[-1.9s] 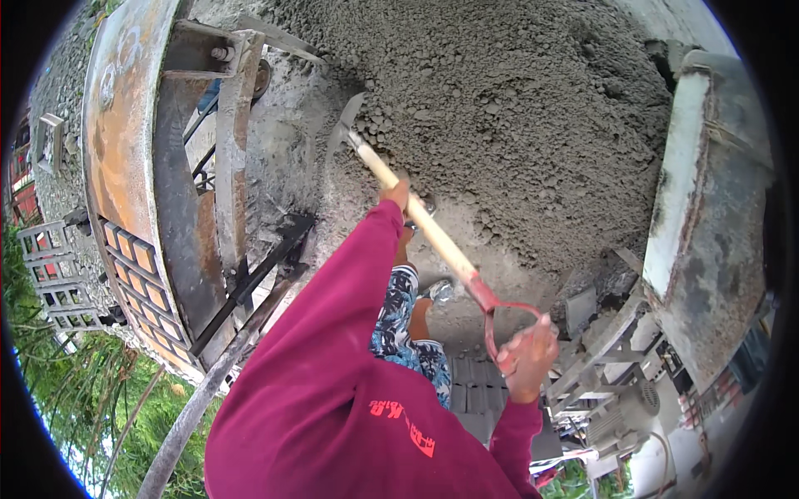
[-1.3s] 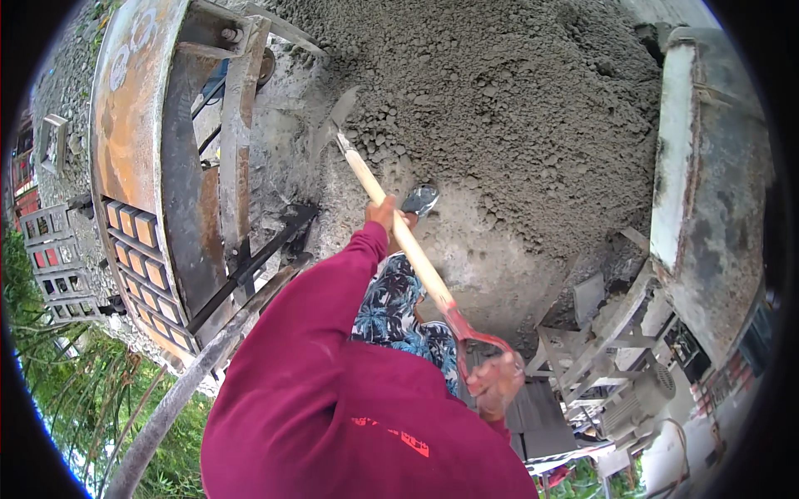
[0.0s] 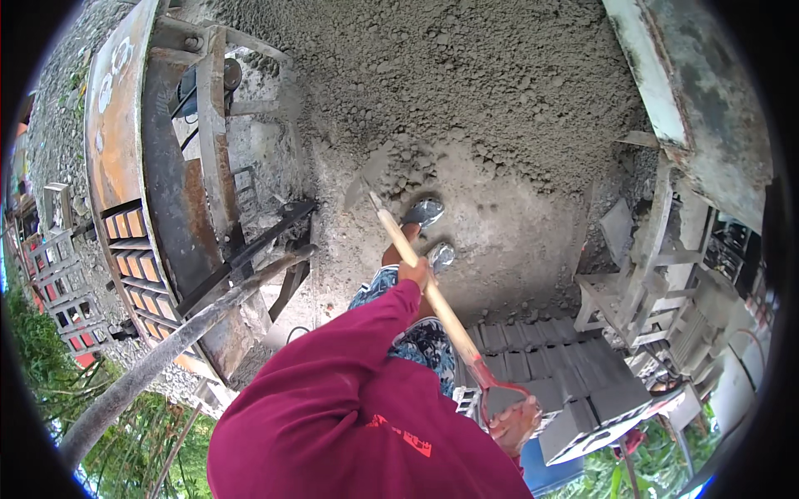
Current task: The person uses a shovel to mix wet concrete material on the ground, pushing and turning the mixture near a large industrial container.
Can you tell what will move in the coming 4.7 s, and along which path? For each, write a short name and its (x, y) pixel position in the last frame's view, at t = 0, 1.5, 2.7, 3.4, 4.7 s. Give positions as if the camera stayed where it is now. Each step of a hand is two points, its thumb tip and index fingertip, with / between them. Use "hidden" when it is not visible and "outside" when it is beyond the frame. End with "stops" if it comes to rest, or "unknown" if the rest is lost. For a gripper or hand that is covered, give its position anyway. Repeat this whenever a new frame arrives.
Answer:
wooden-handled shovel with red grip: (427, 287) (456, 321) (487, 336) (442, 232) (433, 260)
left hand: (422, 255)/(422, 262) (443, 272)/(440, 277) (485, 308)/(479, 311) (446, 218)/(432, 217) (430, 243)/(424, 234)
right hand: (535, 397)/(516, 408) (522, 411)/(505, 415) (555, 446)/(536, 445) (512, 409)/(492, 413) (481, 428)/(461, 431)

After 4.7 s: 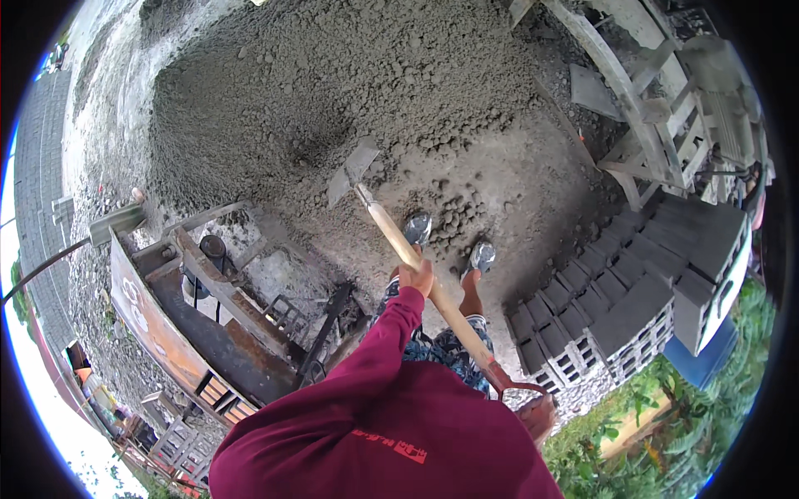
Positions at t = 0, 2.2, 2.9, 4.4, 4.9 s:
wooden-handled shovel with red grip: (422, 274) (508, 266) (518, 286) (504, 356) (509, 342)
left hand: (424, 257)/(417, 253) (491, 244)/(485, 248) (509, 264)/(499, 267) (506, 334)/(498, 332) (514, 310)/(504, 307)
right hand: (555, 393)/(536, 405) (547, 381)/(534, 387) (570, 388)/(556, 395) (541, 449)/(533, 453) (529, 430)/(517, 436)

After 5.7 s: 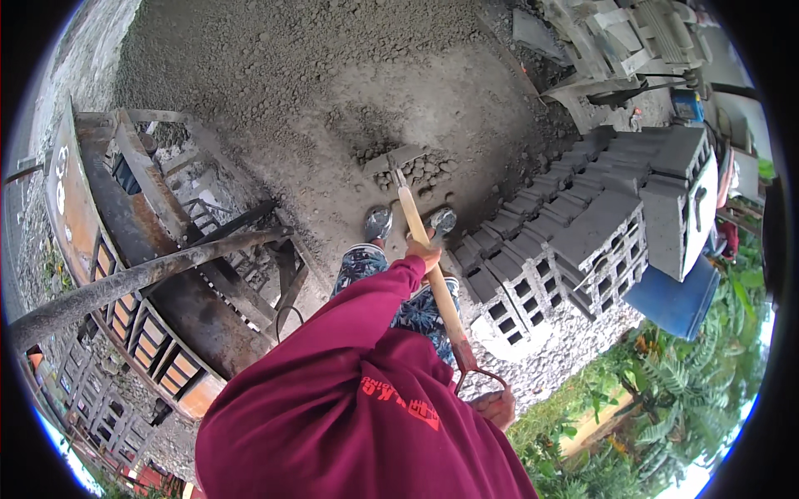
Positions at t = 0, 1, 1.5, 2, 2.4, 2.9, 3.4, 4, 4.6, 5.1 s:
wooden-handled shovel with red grip: (428, 259) (479, 186) (534, 142) (577, 147) (568, 163) (484, 179) (454, 171) (557, 137) hidden (192, 9)
left hand: (439, 247)/(429, 243) (469, 172)/(464, 180) (494, 137)/(495, 143) (554, 137)/(554, 139) (549, 155)/(550, 159) (464, 170)/(467, 175) (432, 162)/(432, 169) (569, 137)/(570, 145) unknown
right hand: (513, 389)/(498, 399) (613, 238)/(609, 234) (669, 215)/(653, 159) (703, 198)/(702, 201) (695, 190)/(692, 190) (606, 192)/(607, 195) (587, 186)/(586, 188) (611, 175)/(610, 178) unknown

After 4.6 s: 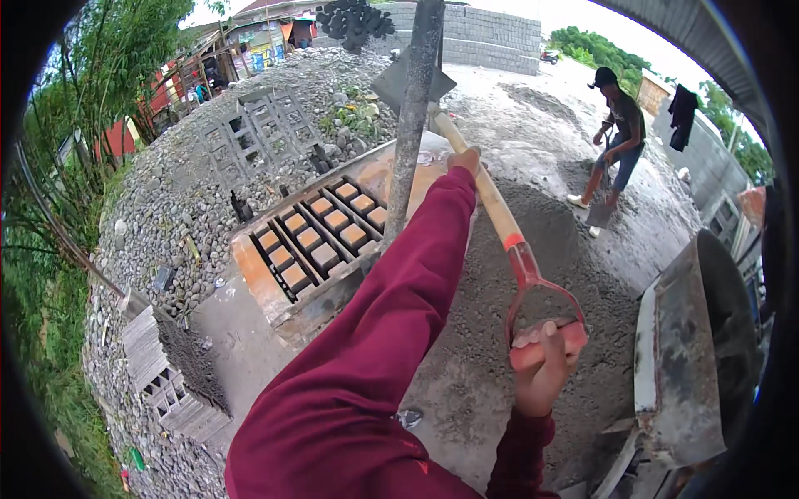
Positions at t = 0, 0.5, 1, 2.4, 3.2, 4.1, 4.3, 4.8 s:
wooden-handled shovel with red grip: (484, 187) (545, 343) (494, 490) (415, 451) (437, 479) (543, 481) (530, 480) (411, 462)
left hand: (475, 153)/(473, 160) (561, 321)/(556, 330) (495, 458)/(492, 461) (413, 433)/(411, 439) (437, 472)/(432, 476) (544, 478)/(544, 481) (523, 474)/(523, 478) (404, 458)/(404, 460)
right hand: (549, 339)/(547, 335) outside outside outside outside (637, 492)/(633, 498) (623, 477)/(618, 486) (517, 458)/(514, 465)

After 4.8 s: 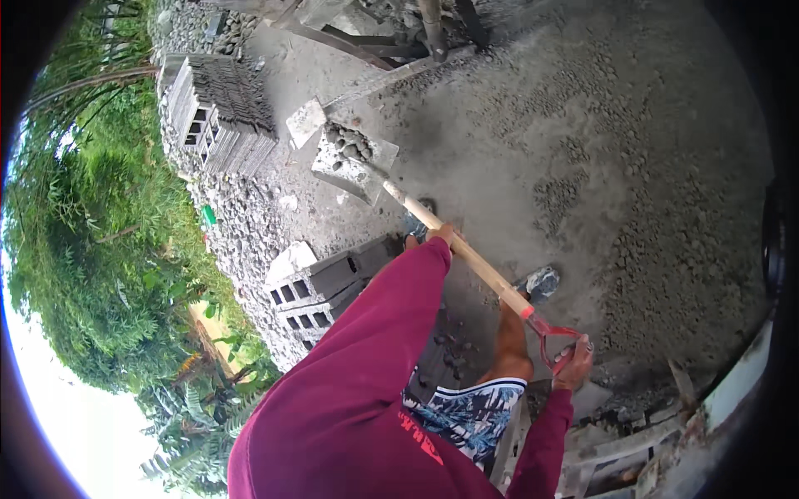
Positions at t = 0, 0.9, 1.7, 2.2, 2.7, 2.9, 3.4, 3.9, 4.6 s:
wooden-handled shovel with red grip: (449, 237) (163, 186) (459, 415) (491, 371) (596, 347) (574, 321) (586, 286) (631, 289) (681, 279)
left hand: (449, 224)/(449, 227) (220, 180)/(227, 183) (494, 325)/(488, 325) (463, 375)/(460, 371) (579, 325)/(575, 323) (554, 317)/(545, 307) (594, 285)/(589, 282) (634, 292)/(628, 289) (687, 187)/(680, 186)
right hand: (587, 336)/(576, 342) (171, 250)/(185, 274) outside (365, 447)/(359, 447) (506, 422)/(500, 421) (471, 377)/(469, 375) (448, 367)/(448, 363) (456, 450)/(461, 440) (492, 469)/(497, 458)

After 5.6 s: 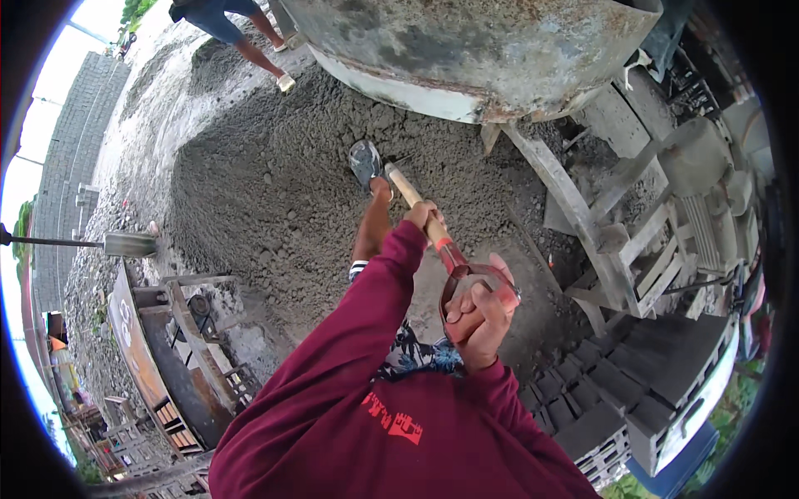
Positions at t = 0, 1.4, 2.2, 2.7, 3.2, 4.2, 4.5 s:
wooden-handled shovel with red grip: (431, 225) (370, 290) (470, 373) (508, 311) (499, 260) (444, 290) (349, 281)
left hand: (435, 205)/(435, 210) (360, 266)/(360, 270) (459, 336)/(458, 336) (507, 304)/(505, 307) (491, 259)/(489, 269) (443, 270)/(444, 277) (327, 253)/(327, 255)
right hand: (479, 285)/(488, 255) (517, 390)/(510, 388) (583, 486)/(579, 470) (574, 405)/(571, 385) (549, 342)/(547, 337) (545, 424)/(539, 423) (509, 360)/(501, 363)

